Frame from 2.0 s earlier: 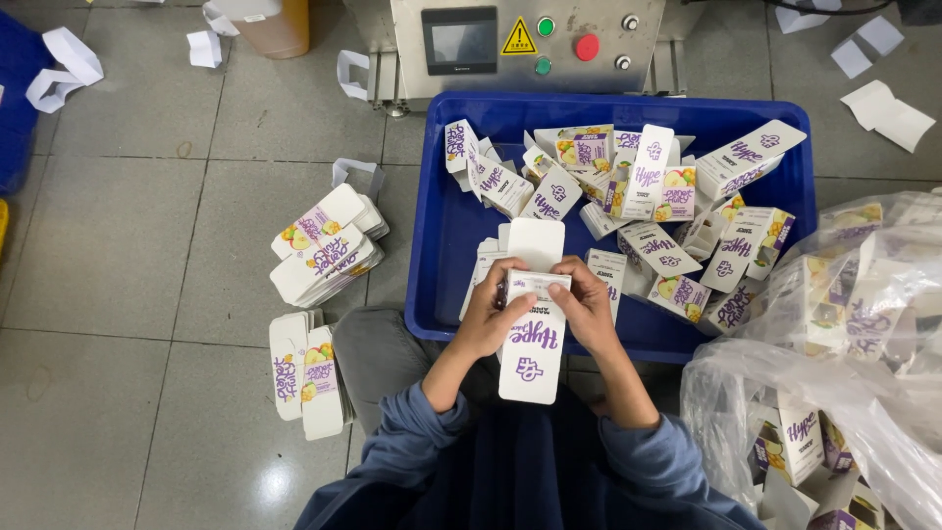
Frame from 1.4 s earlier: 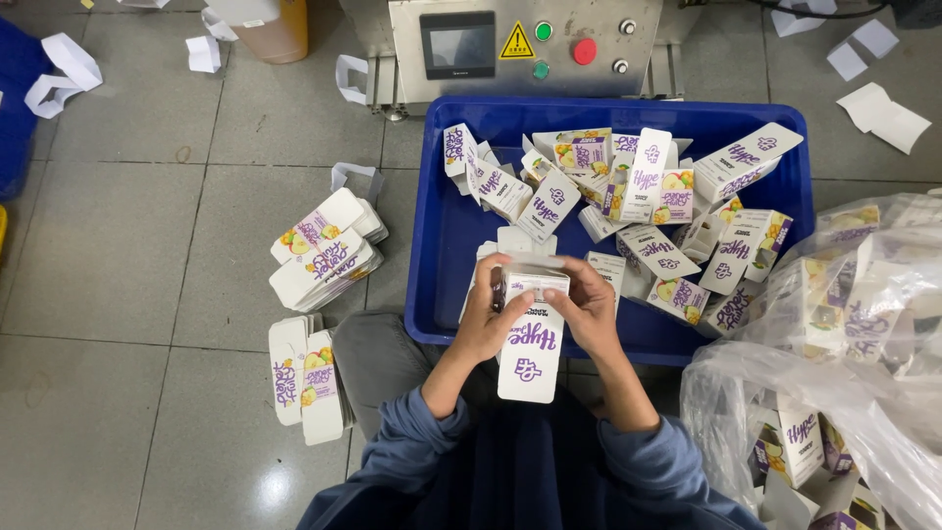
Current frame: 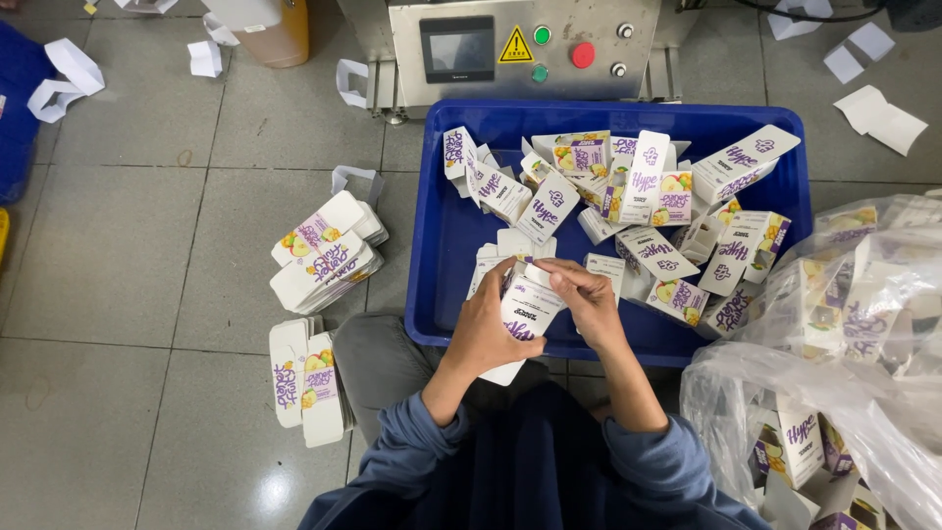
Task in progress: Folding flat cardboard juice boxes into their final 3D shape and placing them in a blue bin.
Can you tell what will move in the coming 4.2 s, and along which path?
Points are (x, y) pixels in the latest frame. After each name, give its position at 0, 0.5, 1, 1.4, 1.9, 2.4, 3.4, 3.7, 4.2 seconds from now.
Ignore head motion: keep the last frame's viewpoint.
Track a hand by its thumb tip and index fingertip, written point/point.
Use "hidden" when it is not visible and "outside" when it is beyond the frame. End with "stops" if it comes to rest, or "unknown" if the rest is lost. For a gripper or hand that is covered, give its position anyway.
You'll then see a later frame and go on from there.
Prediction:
left hand: (539, 337)/(512, 258) (541, 342)/(516, 262) (546, 346)/(526, 264) (546, 343)/(529, 260) stops
right hand: (549, 277)/(539, 266) (546, 282)/(541, 269) (549, 281)/(547, 267) (548, 279)/(549, 265) (552, 277)/(550, 264) (565, 286)/(548, 273) (575, 292)/(565, 274) stops

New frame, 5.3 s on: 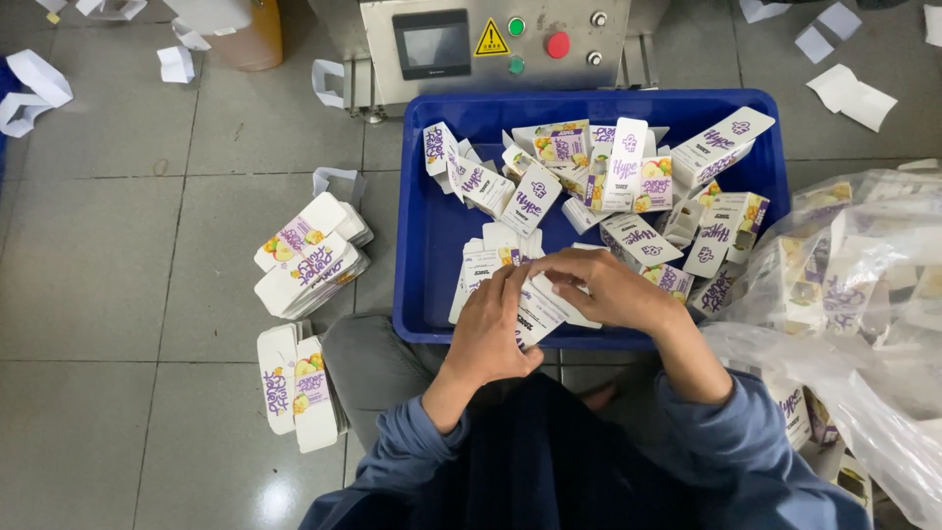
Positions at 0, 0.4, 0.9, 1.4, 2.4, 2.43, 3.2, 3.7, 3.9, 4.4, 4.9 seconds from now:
white and purple Hype juice box: (536, 309) (532, 308) (515, 293) (509, 306) (642, 225) stops
white and purple Hype juice box: (489, 262) (489, 262) (489, 262) (489, 262) (494, 273) (493, 273) (485, 285) (495, 276) (503, 289) (510, 294) (519, 318)
left hand: (530, 347)/(527, 263) (529, 342)/(521, 259) (528, 326)/(504, 240) (525, 330)/(497, 257) (491, 294)/(466, 275) (491, 293)/(467, 275) (468, 283)/(504, 257) (502, 283)/(488, 263) (511, 292)/(500, 275) (510, 281)/(485, 232) (520, 292)/(515, 281)
right hand: (558, 284)/(529, 270) (547, 286)/(530, 269) (539, 282)/(529, 254) (524, 295)/(517, 274) (512, 279)/(520, 269) (511, 278)/(520, 267) (507, 284)/(508, 276) (555, 257)/(546, 251) (536, 273)/(536, 255) (532, 271)/(537, 238) (538, 277)/(544, 296)

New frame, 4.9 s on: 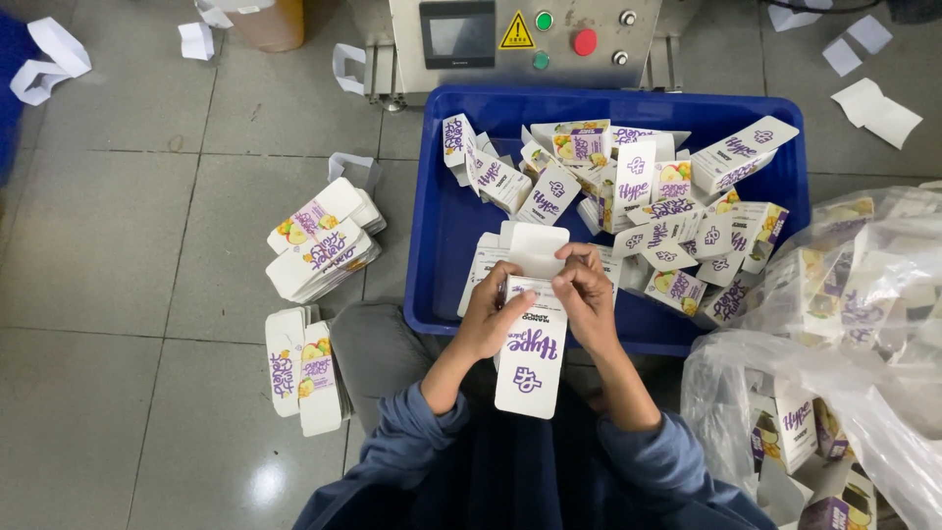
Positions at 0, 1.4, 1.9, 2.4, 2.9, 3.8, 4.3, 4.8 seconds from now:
white and purple Hype juice box: (533, 319) (531, 314) (531, 308) (532, 308) (535, 313) (528, 304) (556, 250) (684, 154)
left hand: (536, 293)/(530, 281) (573, 344)/(503, 246) (547, 336)/(501, 242) (547, 337)/(501, 243) (547, 342)/(511, 242) (544, 334)/(508, 243) (497, 274)/(470, 250) (498, 287)/(471, 264)
right hand: (553, 279)/(557, 298) (551, 286)/(571, 274) (550, 287)/(543, 269) (547, 284)/(537, 267) (530, 294)/(527, 264) (533, 305)/(530, 264) (605, 241)/(613, 224) (519, 284)/(528, 271)

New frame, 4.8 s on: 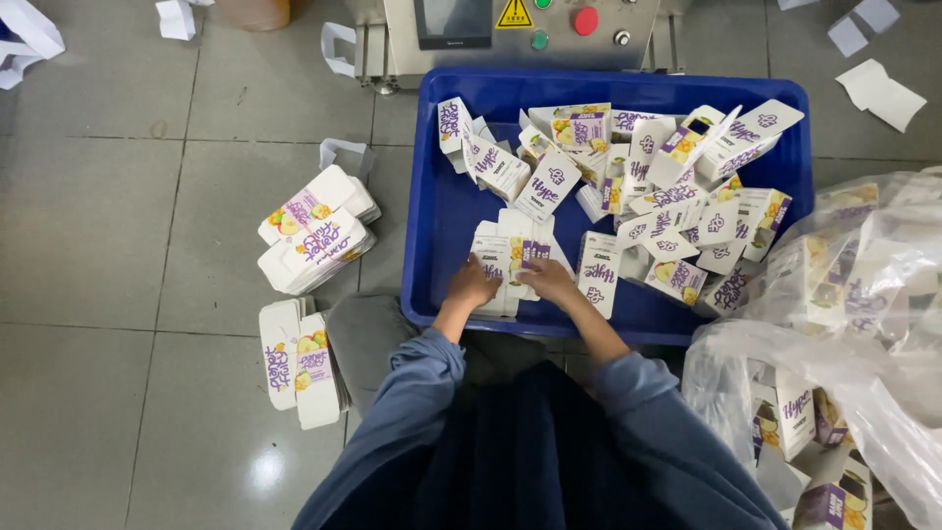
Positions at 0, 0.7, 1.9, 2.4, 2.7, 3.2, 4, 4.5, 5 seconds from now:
white and purple Hype juice box: (503, 265) (504, 266) (523, 293) (532, 332) (535, 339) (539, 315) (529, 316) stops
left hand: (499, 280)/(471, 257) (490, 258)/(490, 256) (524, 264)/(488, 218) (526, 285)/(525, 283) (528, 292)/(520, 297) (547, 321)/(499, 244) (543, 331)/(495, 261) (535, 332)/(509, 254) (535, 335)/(510, 256)
right hand: (520, 277)/(529, 264) (530, 266)/(533, 255) (558, 266)/(553, 226) (553, 283)/(558, 297) (555, 284)/(560, 302) (557, 277)/(609, 215) (552, 295)/(562, 289) (550, 273)/(545, 256) (544, 275)/(539, 258)

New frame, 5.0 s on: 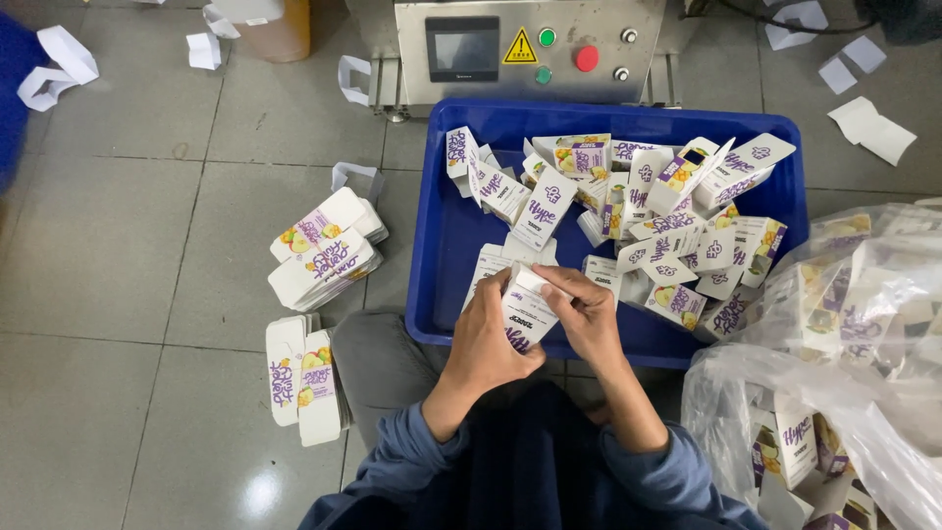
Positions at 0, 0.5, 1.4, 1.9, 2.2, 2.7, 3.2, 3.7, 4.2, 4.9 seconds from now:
white and purple Hype juice box: (525, 312) (522, 312) (517, 311) (517, 347) (598, 152) (582, 147) stops
white and purple Hype juice box: (493, 261) (493, 261) (493, 261) (493, 261) (493, 261) (501, 278) (496, 277) (487, 276) (493, 278) (507, 301)
left hand: (532, 346)/(509, 269) (532, 345)/(510, 267) (536, 337)/(504, 265) (522, 331)/(486, 276) (479, 274)/(458, 255) (496, 291)/(471, 274) (476, 270)/(491, 276) (486, 277)/(491, 258) (522, 271)/(486, 252) (527, 297)/(522, 270)
right hand: (542, 289)/(537, 272) (541, 276)/(527, 261) (523, 294)/(525, 268) (539, 301)/(541, 268) (631, 204)/(621, 204) (512, 295)/(526, 282) (526, 289)/(528, 274) (551, 272)/(550, 266) (532, 285)/(534, 269) (550, 285)/(547, 284)

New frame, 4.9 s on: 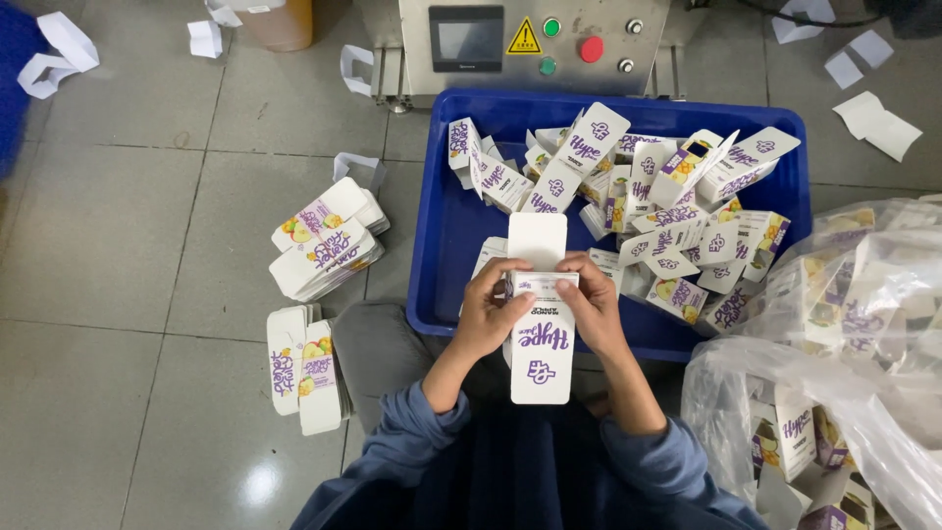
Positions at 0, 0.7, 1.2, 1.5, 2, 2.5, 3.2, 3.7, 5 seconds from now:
white and purple Hype juice box: (540, 309) (546, 326) (548, 333) (539, 326) (537, 300) (535, 306) (530, 302) (527, 298) (668, 138)
left hand: (534, 294)/(529, 266) (533, 308)/(526, 294) (529, 311)/(530, 297) (545, 326)/(510, 250) (543, 334)/(512, 243) (542, 340)/(508, 244) (542, 338)/(494, 236) (537, 338)/(496, 239) (494, 275)/(485, 261)
right hand: (557, 282)/(554, 281) (557, 300)/(567, 305) (557, 307)/(581, 290) (554, 298)/(597, 278) (548, 292)/(548, 270) (547, 285)/(538, 266) (533, 296)/(528, 262) (533, 295)/(517, 272) (512, 272)/(531, 269)

